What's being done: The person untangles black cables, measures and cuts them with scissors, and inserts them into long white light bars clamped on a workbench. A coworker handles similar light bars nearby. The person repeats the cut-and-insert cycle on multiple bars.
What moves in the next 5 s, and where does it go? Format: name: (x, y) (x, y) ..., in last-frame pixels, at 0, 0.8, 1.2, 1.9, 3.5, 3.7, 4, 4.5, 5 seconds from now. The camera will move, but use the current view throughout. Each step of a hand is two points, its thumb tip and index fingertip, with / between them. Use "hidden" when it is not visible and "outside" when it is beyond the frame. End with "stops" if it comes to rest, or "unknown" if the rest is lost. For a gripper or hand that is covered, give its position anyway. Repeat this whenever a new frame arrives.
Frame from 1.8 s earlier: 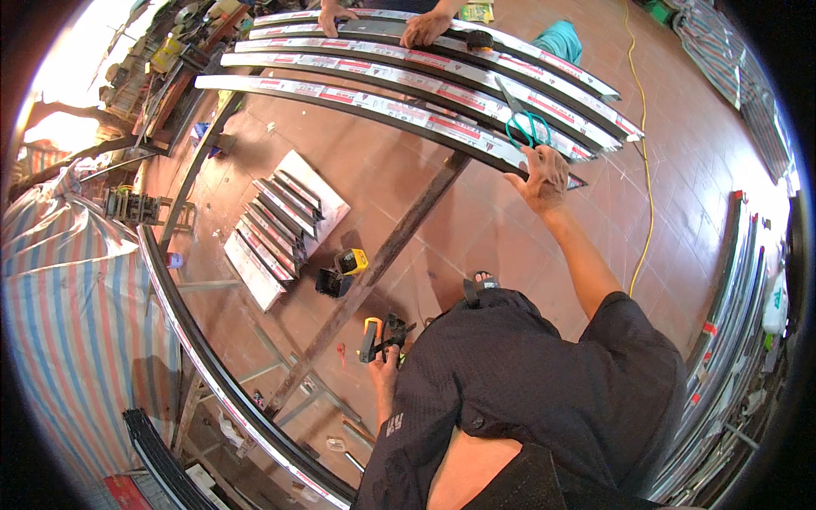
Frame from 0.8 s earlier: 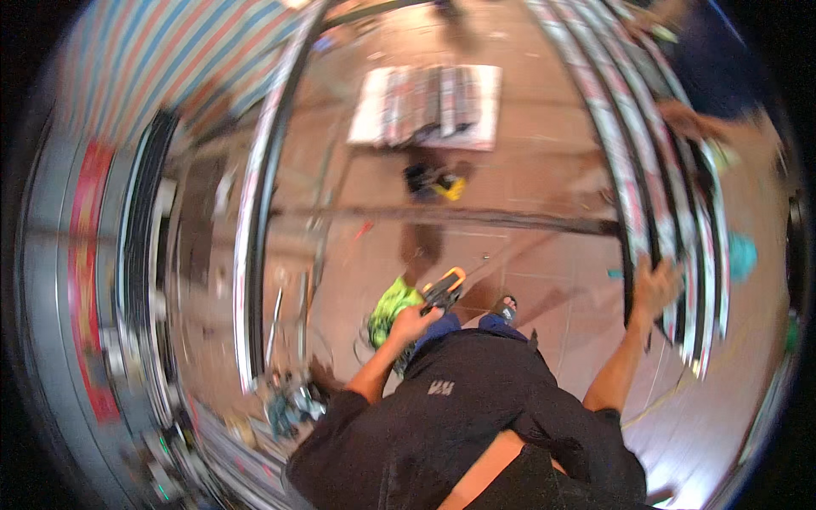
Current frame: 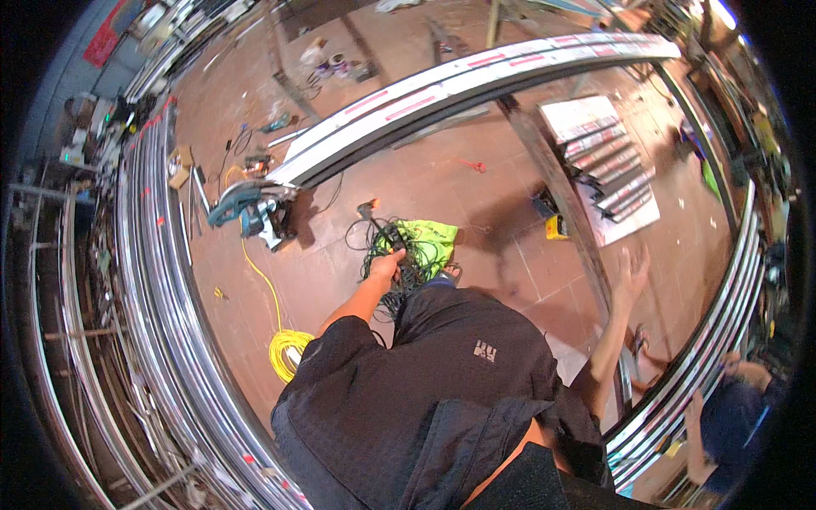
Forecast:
black and orange bar clamp: (405, 270) (352, 330) (359, 366) (339, 330) (340, 315) (339, 307) (337, 289) (315, 219) (329, 213)
long white and black bar: (446, 97) (489, 91) (491, 105) (530, 118) hidden hidden hidden hidden (554, 96)
left hand: (404, 252)/(398, 262) (344, 323)/(356, 330) (363, 344)/(377, 349) (352, 319)/(367, 325) (365, 289)/(375, 299) (362, 293)/(372, 304) (349, 296)/(356, 309) (311, 238)/(330, 254) (284, 201)/(314, 200)
right hand: (625, 253)/(645, 247) (518, 56)/(564, 81) (546, 61)/(575, 79) (625, 88)/(599, 82) unknown

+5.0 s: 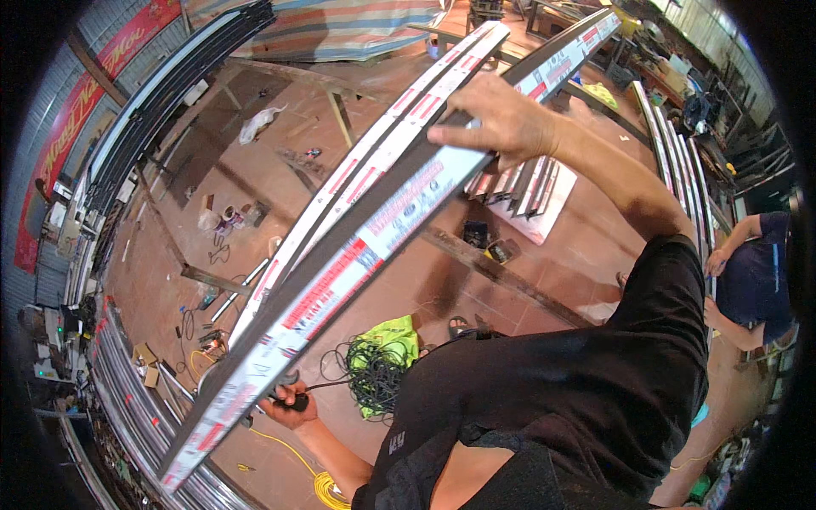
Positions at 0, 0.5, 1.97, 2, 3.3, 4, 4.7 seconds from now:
black and orange bar clamp: (291, 393) hidden (358, 400) (356, 403) (504, 296) (503, 290) (506, 287)
long white and black bar: (408, 204) (499, 181) (500, 236) (500, 239) (549, 269) (541, 265) (550, 264)
left hand: (251, 400)/(273, 389) (291, 397)/(293, 377) (366, 403)/(375, 409) (365, 405)/(375, 411) (471, 317)/(471, 309) (483, 310)/(471, 303) (486, 305)/(470, 300)
right hand: (483, 154)/(434, 138) (535, 185)/(494, 152) (522, 243)/(493, 213) (514, 260)/(485, 229) (522, 284)/(526, 261) (505, 285)/(522, 264) (503, 285)/(520, 266)

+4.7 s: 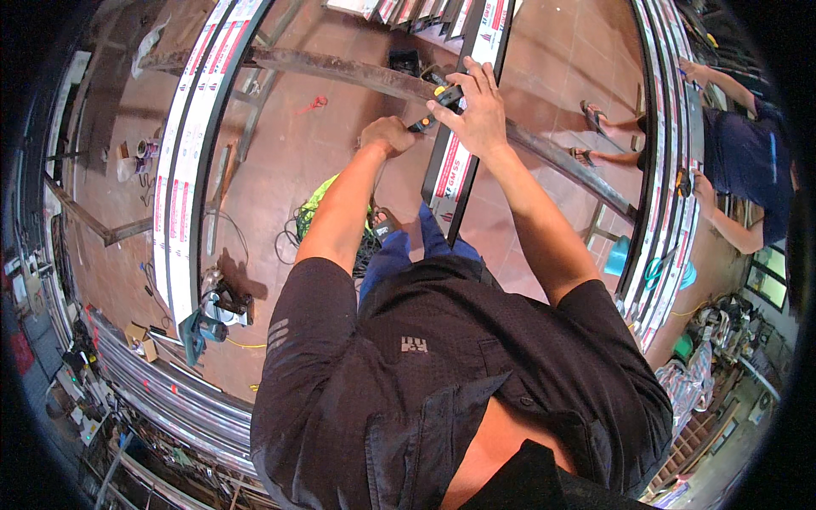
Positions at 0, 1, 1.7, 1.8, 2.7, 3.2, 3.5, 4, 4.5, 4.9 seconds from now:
long white and black bar: (485, 51) (469, 154) stops
teal-handled scissors: (659, 266) (659, 266) (652, 261) (651, 257) (587, 267) (572, 266) (563, 264) (550, 263) (549, 254) (548, 249)
long black cable: (306, 229) (374, 257) (456, 271) (457, 270) (533, 248) (535, 261) (528, 268) (510, 279) (517, 270) (516, 261)
left hand: (421, 137)/(401, 134) (370, 251)/(377, 249) (438, 268)/(438, 268) (440, 261)/(440, 262) (512, 250)/(503, 243) (511, 258)/(504, 251) (502, 265)/(496, 258) (484, 276)/(479, 269) (491, 264)/(484, 258) (490, 256)/(484, 251)
right hand: (432, 106)/(452, 80) (509, 120)/(509, 103) (648, 259)/(659, 262) (647, 257)/(657, 259) (592, 276)/(554, 260) (582, 284)/(544, 269) (573, 287)/(540, 262) (556, 287)/(528, 258) (558, 282)/(532, 252) (560, 276)/(532, 250)

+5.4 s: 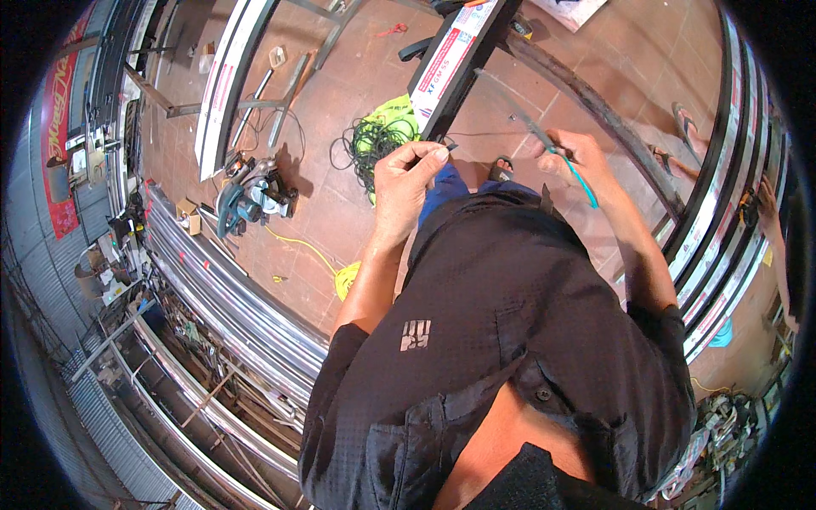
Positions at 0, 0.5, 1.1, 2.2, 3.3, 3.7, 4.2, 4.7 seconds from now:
teal-handled scissors: (546, 140) (692, 221) (687, 278) (695, 276) stops
long black cable: (450, 147) (418, 149) (429, 149) (438, 145) (415, 199) (449, 173) (444, 187) (403, 220)
left hand: (441, 154)/(443, 155) (416, 155)/(418, 152) (425, 153)/(426, 151) (441, 157)/(439, 163) (381, 247)/(387, 247) (420, 197)/(426, 198) (428, 231)/(424, 228) (374, 288)/(374, 283)
right hand: (536, 161)/(544, 154) (684, 205)/(693, 211) (699, 267)/(701, 276) (510, 147)/(511, 140) (493, 71)/(505, 79) (546, 0)/(556, 6) (491, 93)/(502, 96) (489, 77)/(503, 77)

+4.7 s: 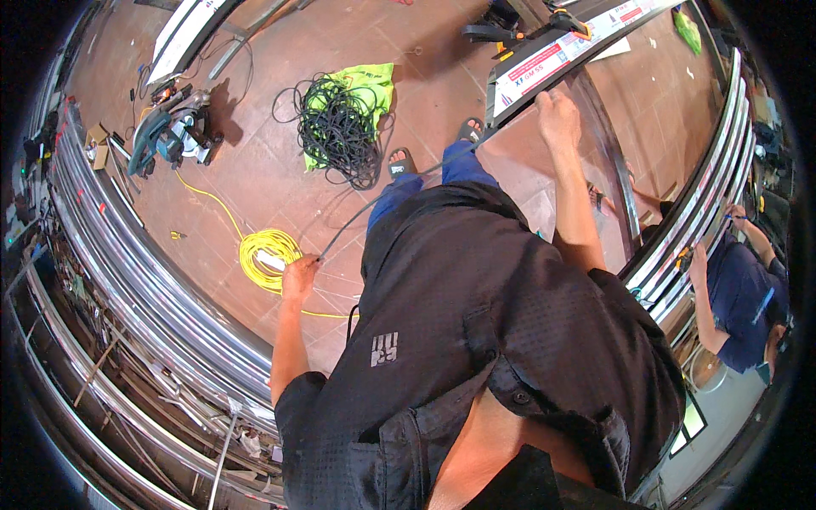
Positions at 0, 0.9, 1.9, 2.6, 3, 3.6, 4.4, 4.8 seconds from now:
long black cable: (389, 195) (458, 163) (421, 183) (462, 151) (451, 150) (431, 157) (445, 153) (437, 163)
left hand: (319, 265)/(317, 259) (457, 173)/(450, 163) (373, 223)/(376, 222) (464, 154)/(458, 160) (439, 160)/(435, 169) (355, 200)/(360, 201) (430, 176)/(430, 172) (396, 204)/(392, 204)
right hand: (543, 92)/(545, 96) (634, 28)/(634, 33) (578, 65)/(580, 71) (630, 27)/(629, 31) (566, 72)/(569, 72) (554, 75)/(553, 82) (620, 25)/(618, 29) (584, 54)/(583, 63)

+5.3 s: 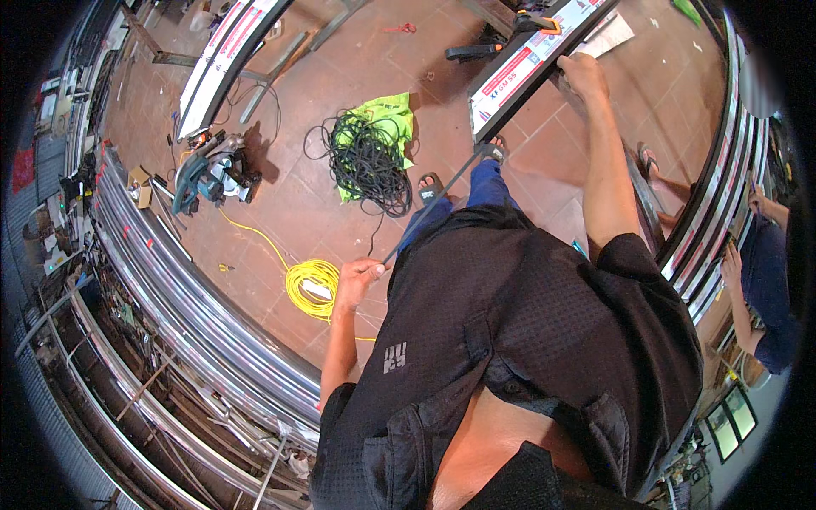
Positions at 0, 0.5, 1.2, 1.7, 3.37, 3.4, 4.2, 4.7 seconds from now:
long black cable: (431, 204) (431, 202) (463, 172) (462, 160) (433, 160) (439, 155) (447, 138) (455, 143)
left hand: (384, 269)/(385, 267) (382, 259)/(384, 258) (460, 176)/(460, 178) (448, 174)/(447, 181) (428, 169)/(430, 165) (433, 166)/(435, 164) (451, 142)/(449, 146) (451, 147)/(452, 151)
right hand: (560, 58)/(567, 67) (568, 55)/(571, 62) (611, 5)/(614, 10) outside/(617, 2) (576, 116)/(576, 124) (578, 124)/(578, 134) (669, 306)/(667, 313) (658, 304)/(665, 304)

